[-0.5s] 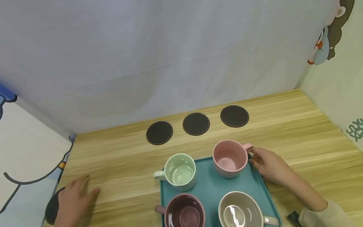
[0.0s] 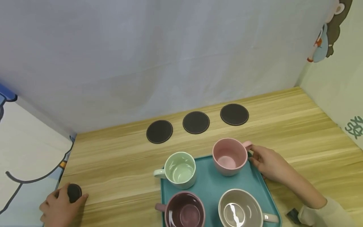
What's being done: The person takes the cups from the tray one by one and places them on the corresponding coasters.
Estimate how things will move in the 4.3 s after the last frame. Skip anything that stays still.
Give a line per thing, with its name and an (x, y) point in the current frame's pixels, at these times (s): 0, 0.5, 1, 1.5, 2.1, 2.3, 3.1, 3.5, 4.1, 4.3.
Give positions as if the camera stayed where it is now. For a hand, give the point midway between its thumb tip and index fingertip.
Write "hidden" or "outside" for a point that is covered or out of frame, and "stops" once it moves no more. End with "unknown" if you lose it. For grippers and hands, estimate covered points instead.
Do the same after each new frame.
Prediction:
round black coaster: (65, 201) (66, 200) (69, 196) (81, 184) (100, 168) (104, 164) (117, 150) (119, 146) (121, 143) hidden
left hand: (82, 186) (77, 187) (78, 185) (88, 179) (101, 165) (106, 163) (119, 151) (121, 147) (122, 145) unknown

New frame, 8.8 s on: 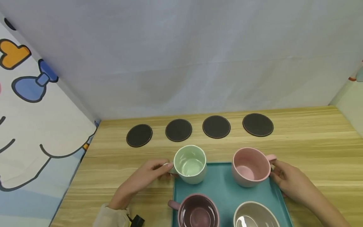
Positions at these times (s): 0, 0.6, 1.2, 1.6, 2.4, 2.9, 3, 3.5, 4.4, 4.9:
light green cup: (190, 164) (173, 146) (157, 138) (147, 135) (134, 131) stops
left hand: (171, 167) (160, 154) (142, 150) (134, 148) (128, 143) (128, 141) (129, 140) (129, 139) (125, 138) (132, 148)

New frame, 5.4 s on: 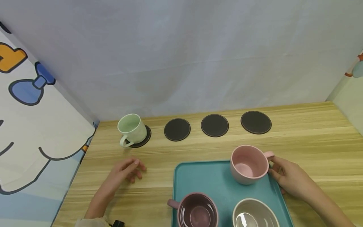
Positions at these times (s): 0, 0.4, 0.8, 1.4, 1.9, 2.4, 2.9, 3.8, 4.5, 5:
dark purple cup: (197, 212) (197, 212) (197, 212) (197, 212) (197, 212) (198, 213) (198, 212) (198, 204) (192, 173) (182, 145)
left hand: (142, 161) (153, 173) (163, 184) (170, 192) (171, 197) (173, 201) (172, 202) (172, 196) (168, 178) (164, 160)

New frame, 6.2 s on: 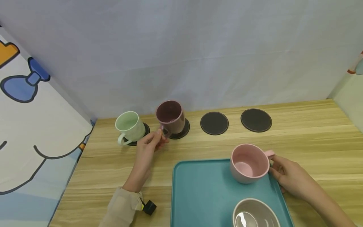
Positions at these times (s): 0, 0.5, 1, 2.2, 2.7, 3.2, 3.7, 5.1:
left hand: (162, 133) (165, 132) (168, 131) (169, 132) (169, 132) (168, 144) (175, 158) (177, 164)
right hand: (257, 160) (257, 160) (257, 160) (257, 160) (257, 160) (256, 160) (256, 160) (261, 152)

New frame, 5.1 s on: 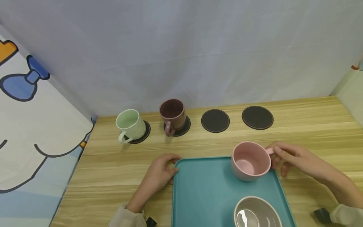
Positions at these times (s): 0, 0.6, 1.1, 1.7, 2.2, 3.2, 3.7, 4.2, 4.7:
pink cup: (251, 161) (250, 162) (250, 163) (248, 165) (247, 150) (223, 114) (217, 110) stops
right hand: (262, 150) (266, 160) (270, 168) (270, 173) (267, 162) (227, 130) (216, 122) (214, 122) (213, 124)

